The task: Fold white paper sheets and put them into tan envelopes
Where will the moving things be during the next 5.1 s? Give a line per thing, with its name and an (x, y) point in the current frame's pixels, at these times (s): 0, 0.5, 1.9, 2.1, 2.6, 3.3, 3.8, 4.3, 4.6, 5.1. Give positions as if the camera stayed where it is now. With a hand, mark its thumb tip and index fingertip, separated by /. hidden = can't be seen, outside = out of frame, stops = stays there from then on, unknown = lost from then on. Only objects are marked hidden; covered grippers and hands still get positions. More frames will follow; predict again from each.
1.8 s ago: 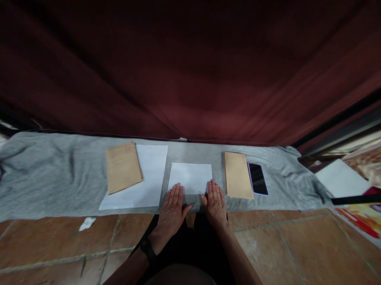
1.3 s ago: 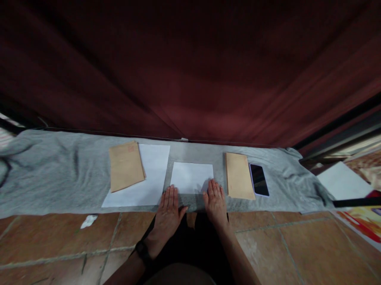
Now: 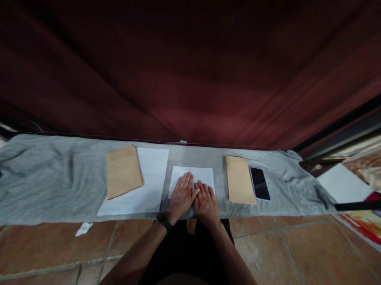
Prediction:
left hand: (197, 190)/(192, 177) (189, 185)/(183, 172) (198, 183)/(195, 172) (198, 182)/(194, 171) (192, 181)/(187, 169) (191, 186)/(195, 177) (190, 206)/(196, 196) (193, 211)/(196, 200) (194, 199)/(196, 188) (189, 181)/(188, 170)
right hand: (196, 198)/(195, 185) (195, 193)/(194, 182) (203, 182)/(206, 172) stops

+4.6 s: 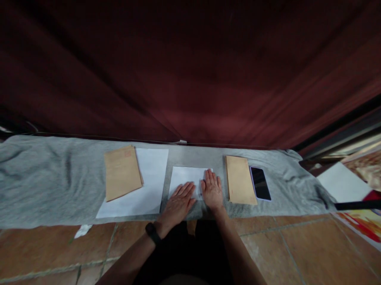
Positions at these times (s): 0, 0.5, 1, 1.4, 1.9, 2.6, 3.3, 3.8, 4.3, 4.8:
left hand: (194, 200)/(196, 188) (190, 182)/(188, 170) (185, 182)/(188, 171) (188, 181)/(187, 170) (187, 182)/(185, 169) (189, 183)/(189, 171) (192, 183)/(188, 170) (192, 183)/(188, 170) (194, 185)/(192, 173) (188, 183)/(190, 172)
right hand: (203, 183)/(206, 172) (204, 182)/(207, 172) (188, 181)/(189, 171) (202, 180)/(206, 170) (204, 179)/(209, 169) (205, 178)/(210, 170) (205, 181)/(209, 171) (205, 181)/(209, 171) (205, 180)/(209, 171) (188, 181)/(189, 171)

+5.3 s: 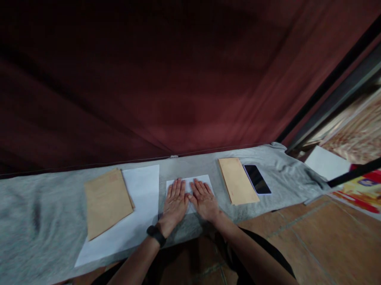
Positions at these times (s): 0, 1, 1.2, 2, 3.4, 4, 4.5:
left hand: (185, 195)/(183, 183) (197, 205)/(195, 189) (193, 205)/(193, 189) (181, 201)/(174, 188) (195, 227)/(192, 205) (194, 231)/(184, 212) (192, 201)/(192, 186)
right hand: (190, 197)/(191, 184) (196, 193)/(197, 182) (190, 194)/(189, 184) (204, 194)/(210, 181) (199, 220)/(199, 200) (201, 224)/(206, 203) (194, 197)/(195, 184)

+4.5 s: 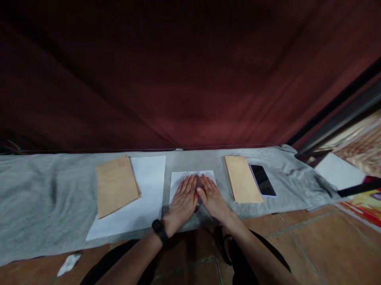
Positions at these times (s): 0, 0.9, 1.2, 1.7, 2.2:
left hand: (195, 194)/(196, 180) (193, 187)/(188, 174) (194, 187)/(188, 174) (192, 188)/(188, 174) (188, 186)/(178, 174)
right hand: (198, 190)/(200, 179) (203, 185)/(209, 173) (202, 184)/(206, 172) (194, 188)/(194, 176) (201, 184)/(207, 173)

